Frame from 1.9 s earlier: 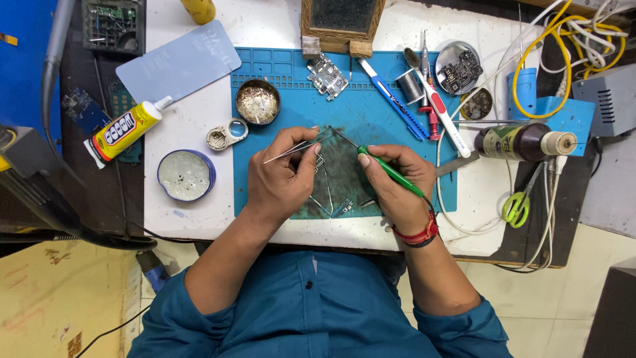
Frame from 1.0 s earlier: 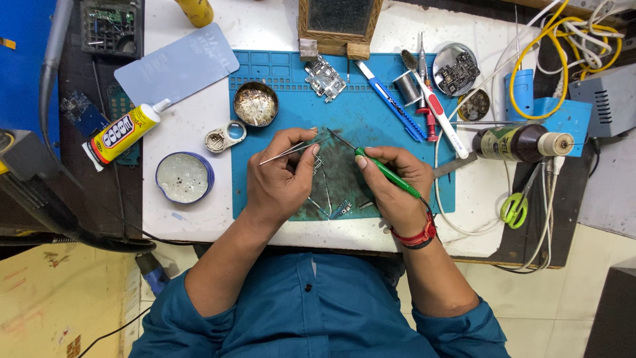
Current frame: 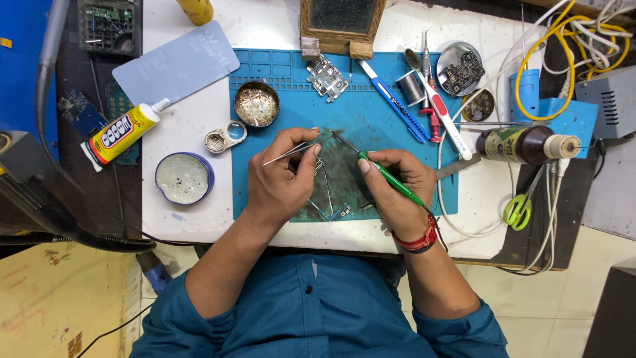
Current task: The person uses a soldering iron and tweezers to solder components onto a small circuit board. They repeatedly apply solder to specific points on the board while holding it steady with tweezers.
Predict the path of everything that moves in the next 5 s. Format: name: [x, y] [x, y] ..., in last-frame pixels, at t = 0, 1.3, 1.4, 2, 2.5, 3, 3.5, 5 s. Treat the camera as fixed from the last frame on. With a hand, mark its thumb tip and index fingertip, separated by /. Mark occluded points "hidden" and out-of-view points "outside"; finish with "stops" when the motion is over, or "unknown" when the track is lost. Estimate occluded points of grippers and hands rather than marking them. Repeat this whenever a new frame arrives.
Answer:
green soldering iron: [383, 172] [364, 207] [337, 218] [366, 199] [365, 219] [358, 213] [361, 212] [354, 212]
metal tweezers: [295, 150] [257, 166] [244, 178] [261, 194] [262, 190] [264, 192] [252, 191] [247, 187]
L-shaped phone circuit board: [319, 167] [319, 167] [308, 177] [331, 148] [335, 140] stops
left hand: [316, 146]/[314, 136] [287, 156]/[283, 148] [270, 169]/[266, 162] [282, 193]/[281, 185] [284, 186]/[280, 179] [287, 188]/[282, 180] [280, 186]/[274, 177] [269, 185]/[269, 178]
right hand: [366, 164]/[369, 155] [331, 204]/[347, 181] [310, 221]/[322, 198] [343, 197]/[353, 180] [350, 211]/[354, 203] [343, 208]/[345, 198] [347, 207]/[349, 198] [340, 209]/[342, 200]

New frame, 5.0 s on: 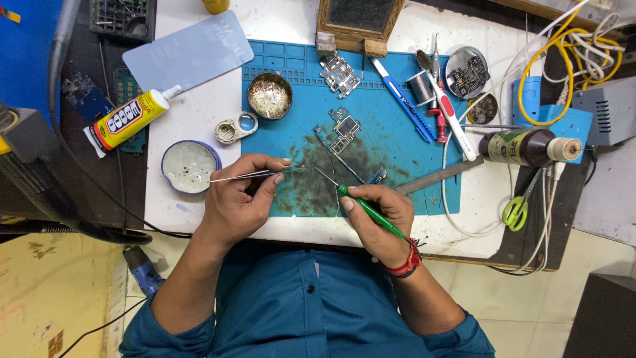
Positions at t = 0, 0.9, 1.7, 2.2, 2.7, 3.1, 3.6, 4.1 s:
green soldering iron: [362, 204] [376, 215] [370, 206] stops
metal tweezers: [256, 175] [272, 174] stops
left hand: [278, 174]/[279, 166] [292, 177]/[294, 170] stops
right hand: [347, 201]/[350, 191] [361, 209]/[364, 203] [355, 204]/[359, 198] stops

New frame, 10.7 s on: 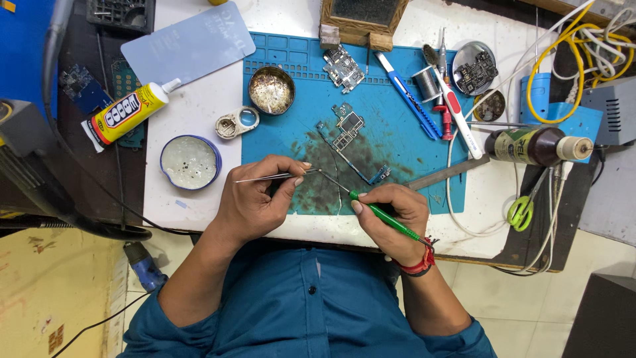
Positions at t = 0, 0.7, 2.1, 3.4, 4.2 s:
green soldering iron: [374, 208] [375, 206] [374, 207] [373, 224] [305, 100]
metal tweezers: [275, 177] [276, 177] [276, 176] [240, 182] [214, 189]
left hand: [297, 178]/[298, 171] [296, 179]/[298, 172] [297, 179]/[299, 172] [272, 171]/[267, 155] [244, 179]/[237, 165]
right hand: [358, 205]/[362, 199] [361, 202]/[364, 198] [359, 202]/[362, 198] [363, 214]/[370, 211] [277, 145]/[289, 82]

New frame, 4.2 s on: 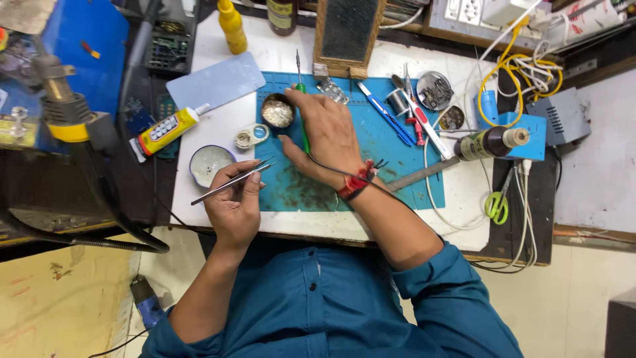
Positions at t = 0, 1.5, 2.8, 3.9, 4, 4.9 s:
green soldering iron: [302, 104] [336, 196] [328, 167] [320, 173] stops
metal tweezers: [234, 182] [237, 206] [232, 200] [259, 204] [267, 201] [266, 192]
small round brown flux tin: [278, 111] [317, 204] [308, 190] [296, 188] stops
left hand: [257, 174]/[252, 163] [255, 200]/[246, 192] [249, 192]/[243, 185] [281, 192]/[279, 185] [285, 191]/[284, 182] [289, 184]/[291, 176]
right hand: [283, 141]/[290, 91] [318, 226]/[325, 188] [291, 206]/[319, 159] [287, 210]/[309, 166] stops

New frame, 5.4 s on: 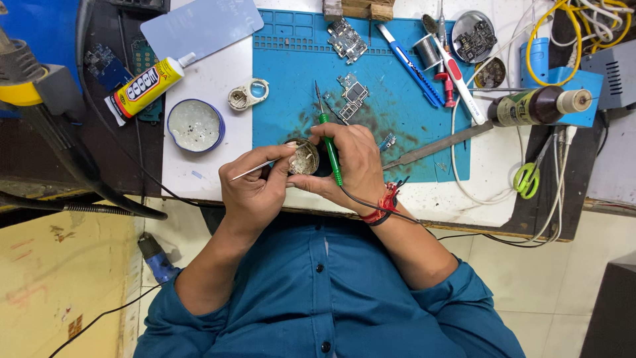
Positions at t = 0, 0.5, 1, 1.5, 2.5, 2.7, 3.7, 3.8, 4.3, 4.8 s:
green soldering iron: [329, 141] [328, 144] [370, 108] [381, 191] [370, 185] stops
metal tweezers: [262, 165] [256, 170] [237, 167] [292, 160] stops
small round brown flux tin: [301, 158] [300, 161] [297, 98] stops
left hand: [290, 155]/[292, 146] [282, 162]/[284, 154] [263, 157]/[260, 151] [311, 154]/[313, 146] stops
right hand: [289, 184]/[317, 130] [289, 187]/[317, 135] [346, 125]/[363, 80] [369, 185]/[377, 177] [358, 181]/[365, 174] stops

